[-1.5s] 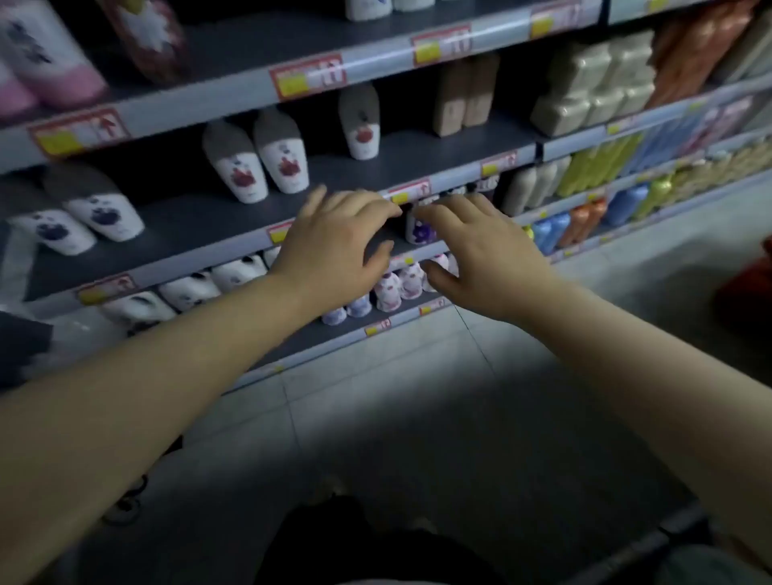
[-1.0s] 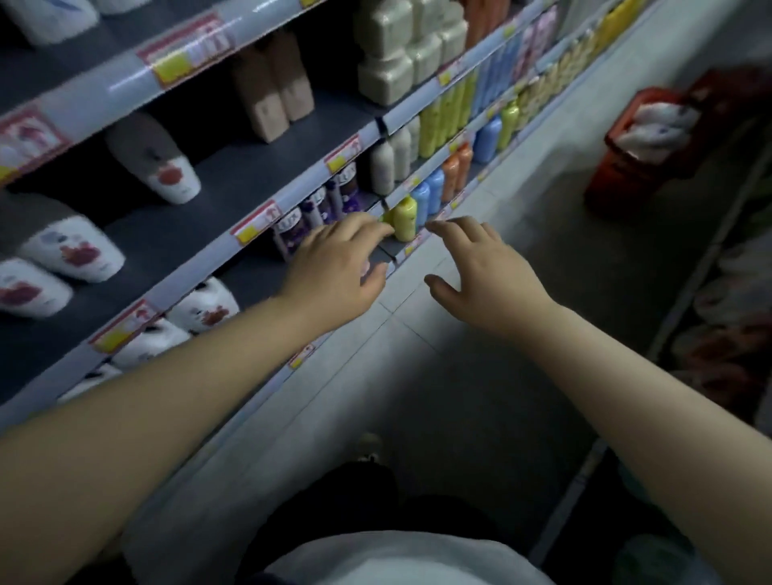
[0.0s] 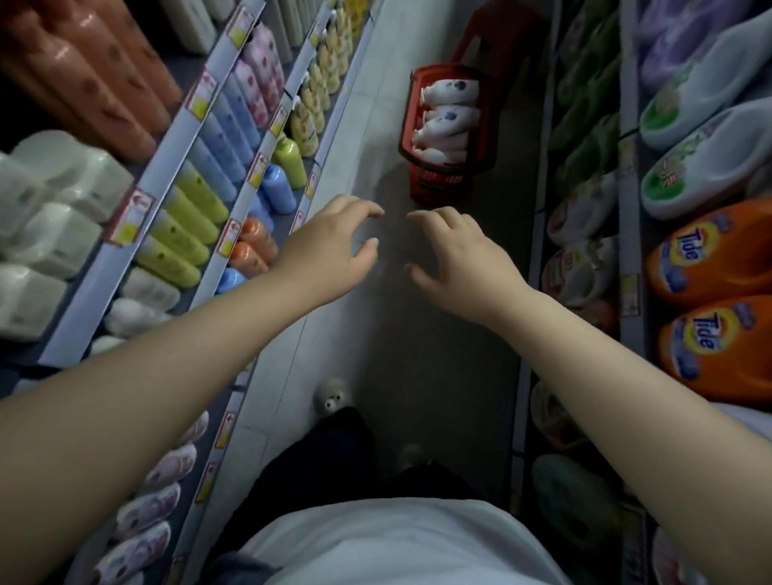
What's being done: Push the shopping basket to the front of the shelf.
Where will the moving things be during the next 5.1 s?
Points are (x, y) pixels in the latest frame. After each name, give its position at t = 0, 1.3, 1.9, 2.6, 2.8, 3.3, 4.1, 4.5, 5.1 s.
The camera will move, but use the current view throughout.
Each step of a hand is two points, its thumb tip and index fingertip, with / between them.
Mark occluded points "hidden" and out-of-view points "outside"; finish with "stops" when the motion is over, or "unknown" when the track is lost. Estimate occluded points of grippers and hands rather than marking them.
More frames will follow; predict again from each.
red shopping basket: (446, 130) (446, 130) (451, 131) (444, 150) (447, 139) (467, 51) (454, 141) (440, 228) (430, 378)
left hand: (373, 236)/(381, 209) (442, 2)/(443, 3) (424, 86)/(411, 82) (416, 104)/(407, 104) (419, 77)/(407, 76) outside (413, 51)/(401, 36) (387, 156)/(374, 136) (373, 350)/(352, 318)
right hand: (405, 261)/(410, 209) (468, 13)/(475, 14) (479, 101)/(492, 101) (482, 116)/(489, 119) (491, 91)/(497, 92) outside (534, 88)/(544, 88) (528, 204)/(537, 198) (535, 400)/(549, 379)

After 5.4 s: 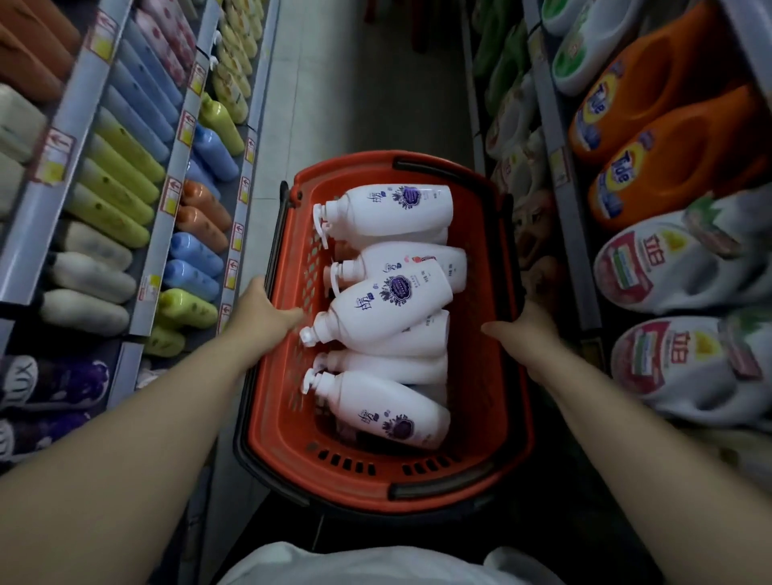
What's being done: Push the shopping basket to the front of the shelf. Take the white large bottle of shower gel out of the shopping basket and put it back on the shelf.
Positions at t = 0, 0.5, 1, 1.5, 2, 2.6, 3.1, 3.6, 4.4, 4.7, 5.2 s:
red shopping basket: (388, 332) (351, 481) outside outside outside outside outside outside outside stops
white pump bottle with purple label: (384, 300) (384, 300) (384, 300) (384, 300) (384, 300) (384, 300) (384, 300) (384, 300) outside outside outside
left hand: (305, 306)/(281, 279) (249, 469)/(224, 427) outside/(249, 583) outside outside outside outside outside outside outside outside
right hand: (483, 321)/(495, 299) (466, 500)/(490, 469) outside outside outside outside outside outside outside outside outside

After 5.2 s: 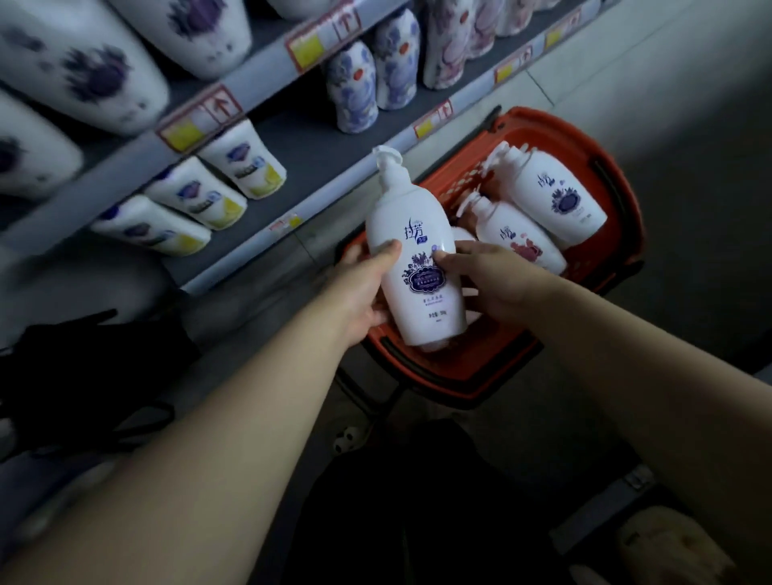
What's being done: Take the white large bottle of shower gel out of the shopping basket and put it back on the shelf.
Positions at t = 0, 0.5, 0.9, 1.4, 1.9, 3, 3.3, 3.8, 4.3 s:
white pump bottle with purple label: (416, 256) (307, 160) (172, 137) outside outside outside outside stops
left hand: (401, 242)/(392, 237) (253, 130)/(270, 142) (48, 112)/(71, 104) unknown
right hand: (430, 254)/(420, 258) (308, 144)/(303, 162) (93, 121)/(117, 135) unknown

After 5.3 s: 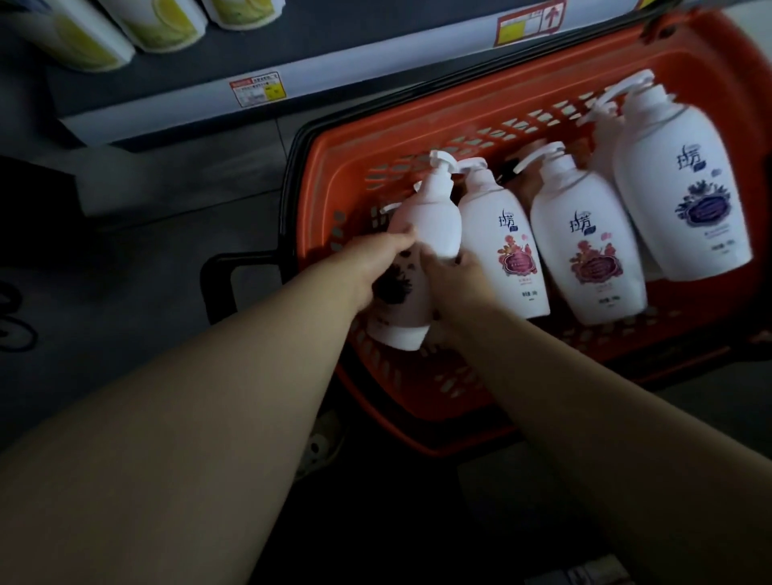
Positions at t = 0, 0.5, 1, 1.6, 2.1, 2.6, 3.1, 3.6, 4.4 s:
white pump bottle with purple label: (414, 259) (455, 236) hidden hidden hidden hidden hidden hidden hidden
left hand: (420, 229)/(414, 252) (431, 210)/(427, 214) unknown
right hand: (412, 235)/(433, 255) (483, 175)/(459, 206) unknown

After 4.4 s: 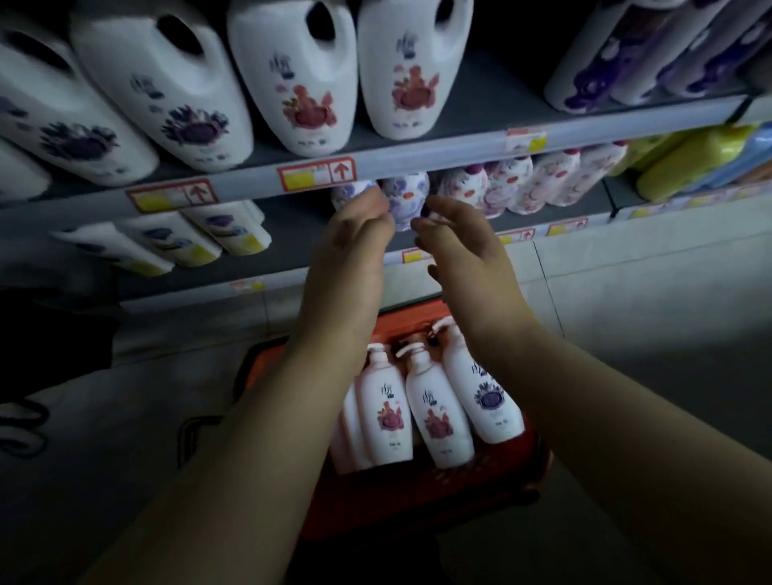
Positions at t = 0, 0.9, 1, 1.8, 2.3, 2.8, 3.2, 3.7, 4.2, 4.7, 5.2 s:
white pump bottle with purple label: (481, 388) (483, 382) (482, 382) (444, 360) (325, 275) (173, 99) outside outside outside outside outside
left hand: (400, 217)/(418, 191) (471, 357)/(458, 356) (463, 361)/(451, 356) (446, 354)/(428, 309) (254, 294)/(245, 254) outside unknown
right hand: (419, 221)/(420, 194) (491, 352)/(490, 358) (491, 352)/(488, 360) (468, 328)/(455, 342) (280, 268)/(293, 265) outside unknown

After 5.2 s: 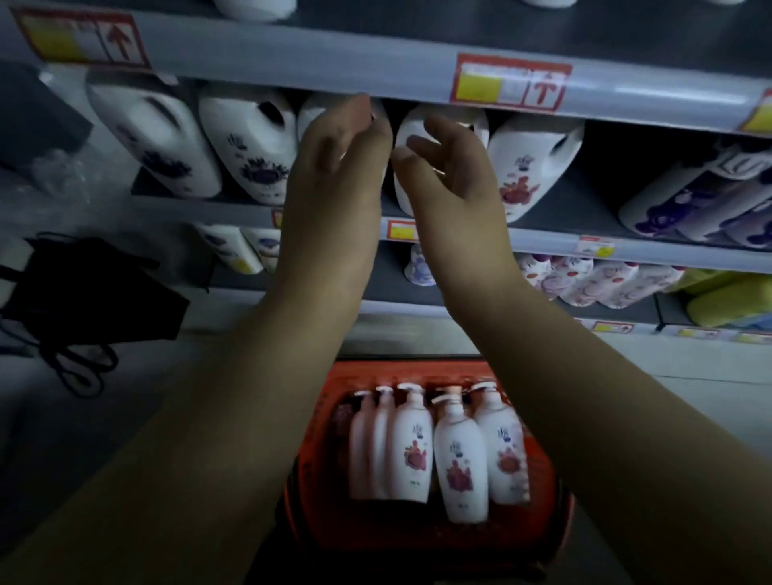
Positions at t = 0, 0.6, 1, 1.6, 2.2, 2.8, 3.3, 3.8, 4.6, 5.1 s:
white pump bottle with pink label: (411, 447) (411, 447) (411, 447) (405, 451) (426, 440) (480, 366) (469, 166) outside outside outside
left hand: (382, 130)/(374, 96) (420, 346)/(420, 332) (405, 406)/(400, 398) (411, 428)/(398, 409) (424, 426)/(417, 402) (473, 343)/(455, 313) (448, 144)/(427, 107) outside outside outside
right hand: (399, 147)/(418, 115) (435, 373)/(440, 352) (424, 416)/(420, 427) (408, 438)/(411, 444) (436, 429)/(427, 419) (495, 342)/(478, 332) (475, 171)/(474, 132) outside outside outside

